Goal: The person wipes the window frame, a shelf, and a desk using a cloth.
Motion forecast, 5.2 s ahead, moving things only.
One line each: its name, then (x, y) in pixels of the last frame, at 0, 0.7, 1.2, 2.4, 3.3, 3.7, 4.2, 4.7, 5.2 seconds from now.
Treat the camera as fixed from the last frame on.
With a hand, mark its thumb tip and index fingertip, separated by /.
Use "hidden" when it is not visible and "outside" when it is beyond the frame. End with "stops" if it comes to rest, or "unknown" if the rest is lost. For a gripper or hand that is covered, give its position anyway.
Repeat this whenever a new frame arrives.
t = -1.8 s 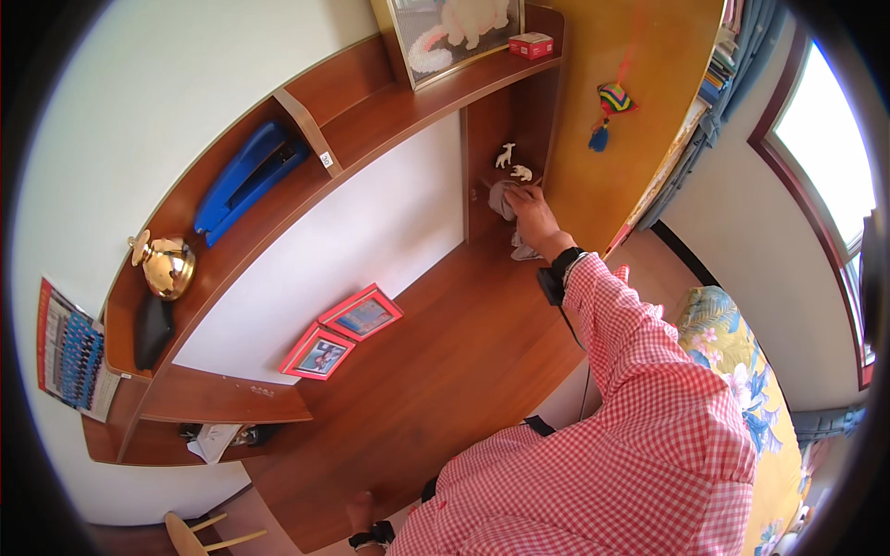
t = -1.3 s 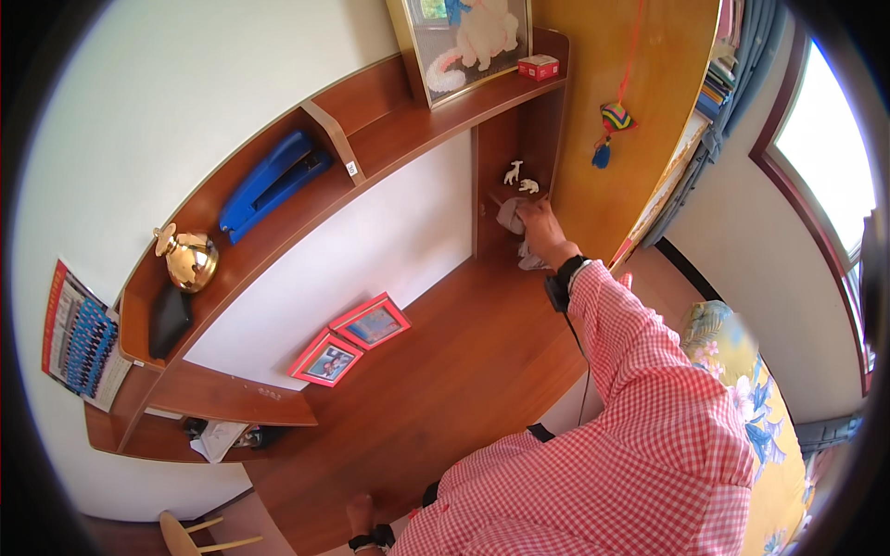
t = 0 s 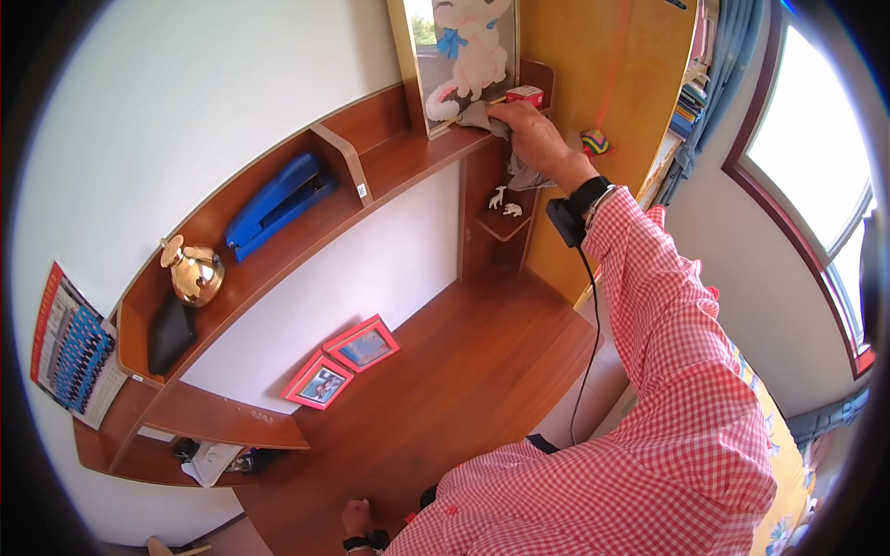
gray cloth: (498, 133) (426, 183) (435, 230) (326, 277) (360, 144) (288, 152) (330, 201) (232, 244) (216, 297)
left hand: (367, 500)/(364, 508) (369, 501)/(366, 506) (375, 496)/(371, 502) (381, 493)/(377, 497) (381, 491)/(378, 496) (382, 493)/(380, 498) (380, 489)/(378, 495) (381, 489)/(379, 494) (384, 485)/(383, 489)
right hand: (516, 128)/(488, 112) (392, 156)/(378, 155) (417, 174)/(383, 172) (320, 257)/(310, 261) (365, 134)/(341, 123) (324, 144)/(283, 136) (319, 157)/(294, 146) (221, 186)/(169, 182) (175, 251)/(176, 249)

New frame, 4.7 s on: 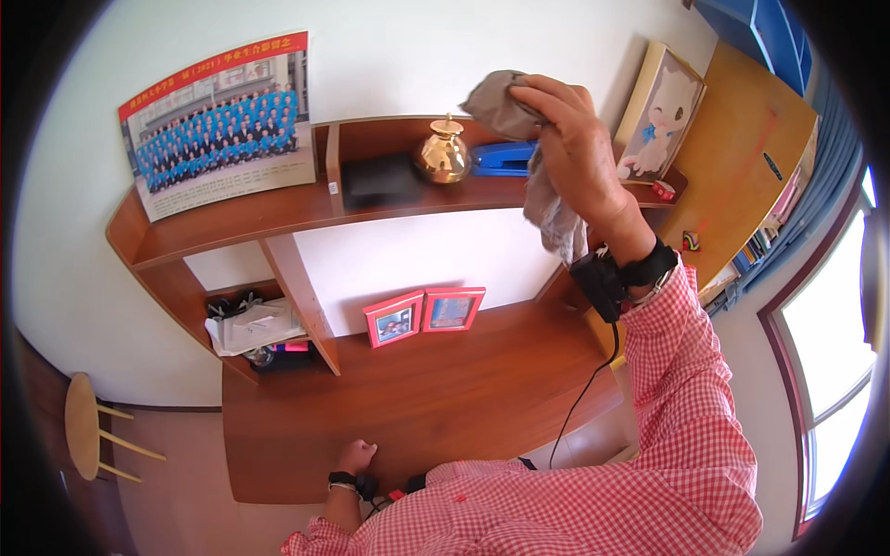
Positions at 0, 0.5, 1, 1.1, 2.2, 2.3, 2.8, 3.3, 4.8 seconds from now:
gray cloth: (535, 160) (419, 186) (399, 197) (398, 202) (414, 327) (389, 273) (236, 214) (312, 244) (195, 225)
left hand: (377, 445)/(369, 450) (382, 442)/(376, 447) (384, 443)/(378, 448) (384, 443)/(377, 448) (378, 446)/(374, 449) (377, 449)/(375, 450) (355, 471)/(355, 472) (342, 464)/(339, 466) (152, 211)/(154, 197)
right hand: (556, 125)/(523, 90) (416, 127)/(407, 127) (369, 121)/(346, 116) (370, 129)/(346, 125) (433, 288)/(426, 258) (413, 215)/(406, 176) (245, 221)/(234, 216) (310, 206)/(309, 201) (235, 120)/(253, 118)

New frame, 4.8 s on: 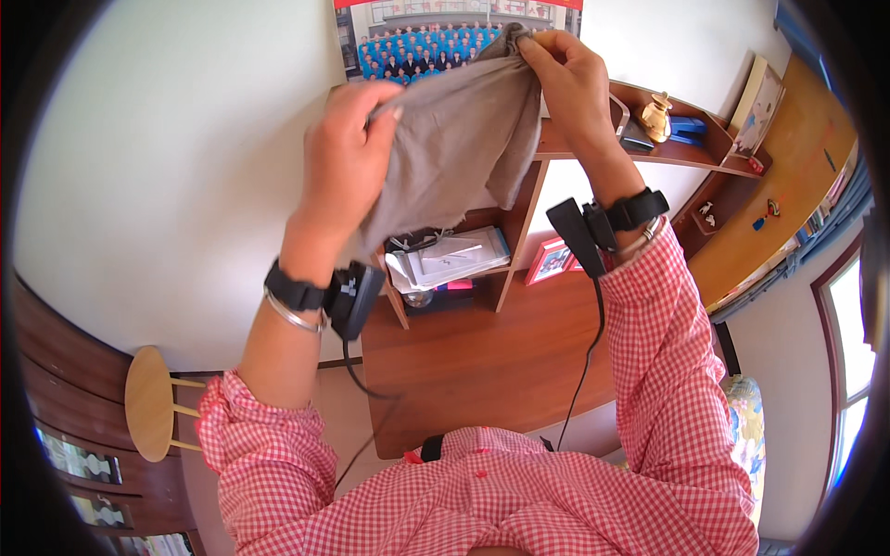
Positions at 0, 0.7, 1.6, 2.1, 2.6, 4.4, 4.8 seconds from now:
gray cloth: (456, 139) (438, 136) (476, 143) (428, 147) (422, 151) (303, 151) (407, 266)
left hand: (393, 115)/(396, 100) (438, 176)/(423, 136) (532, 173)/(532, 142) (422, 180)/(420, 145) (408, 184)/(409, 146) (351, 187)/(345, 184) (358, 184)/(357, 175)
right hand: (522, 47)/(525, 51) (444, 164)/(440, 151) (552, 152)/(554, 147) (443, 164)/(440, 147) (448, 169)/(430, 147) (324, 147)/(317, 130) (416, 254)/(408, 233)

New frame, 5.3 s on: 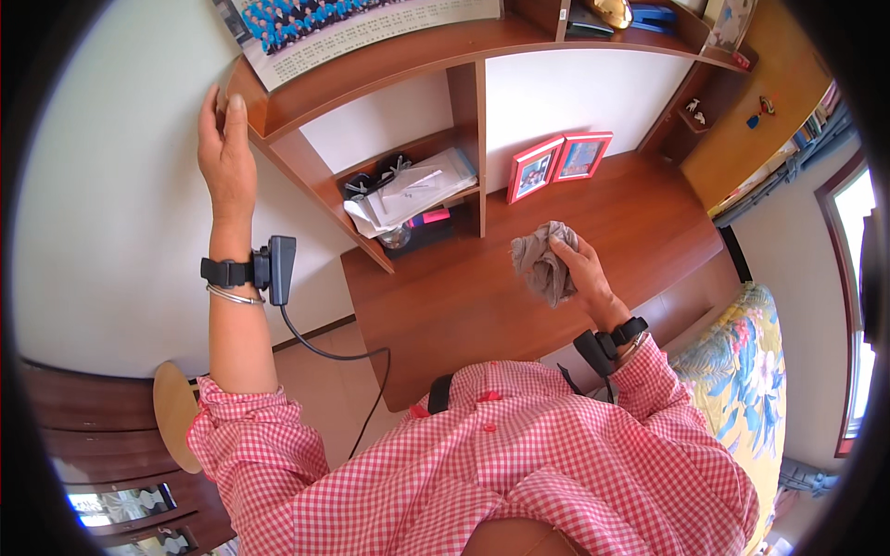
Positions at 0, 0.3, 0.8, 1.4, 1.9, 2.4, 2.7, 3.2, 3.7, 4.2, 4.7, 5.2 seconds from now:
gray cloth: (542, 261) (530, 155) (479, 126) (482, 199) (471, 209) (483, 225) (477, 226) (420, 145) (410, 153) (359, 191) (415, 156) (489, 275)
left hand: (235, 98)/(221, 87) (233, 89)/(218, 81) (230, 95)/(220, 90) (233, 91)/(237, 87) (401, 199)/(379, 170) (400, 190)/(387, 160) (406, 208)/(399, 174) (414, 215)/(401, 185) (435, 211)/(421, 182) (425, 231)/(414, 203) (425, 223)/(410, 189) (415, 221)/(403, 186)
right hand: (552, 239)/(541, 234) (546, 137)/(536, 126) (479, 135)/(482, 121) (490, 200)/(490, 177) (484, 215)/(480, 184) (496, 231)/(489, 204) (489, 234)/(484, 206) (442, 152)/(437, 121) (420, 153)/(416, 150) (360, 187)/(356, 182) (427, 156)/(420, 145) (493, 269)/(489, 256)

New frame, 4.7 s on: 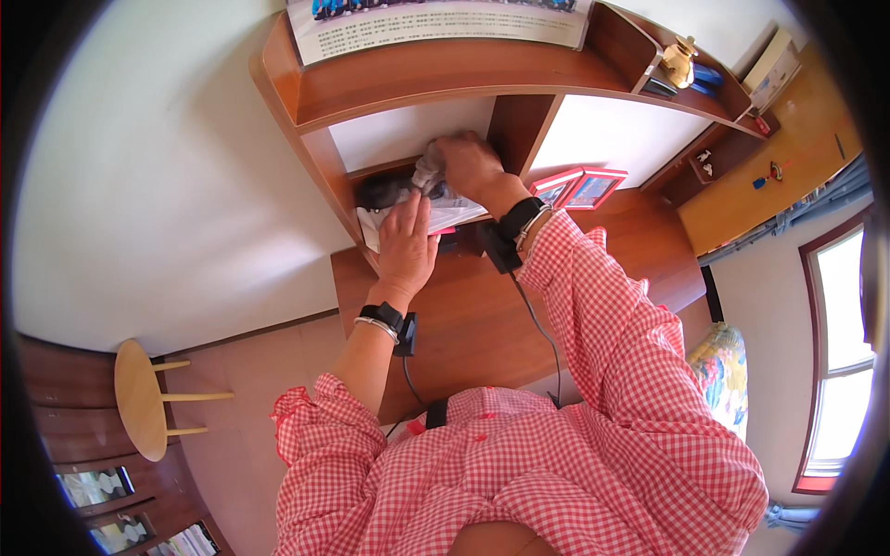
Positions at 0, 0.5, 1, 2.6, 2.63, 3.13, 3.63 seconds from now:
gray cloth: (435, 164) (494, 301) (392, 169) (507, 136) (505, 151) (502, 91) (490, 220)
left hand: (434, 237)/(427, 199) (425, 234)/(419, 195) (389, 294)/(378, 264) (281, 121)/(270, 108) (278, 122)/(267, 109) (271, 121)/(257, 121) (250, 121)/(239, 119)
right hand: (449, 167)/(442, 153) (499, 295)/(496, 280) (403, 162)/(393, 137) (512, 142)/(498, 119) (509, 154)/(495, 134) (511, 99)/(490, 92) (489, 218)/(480, 205)

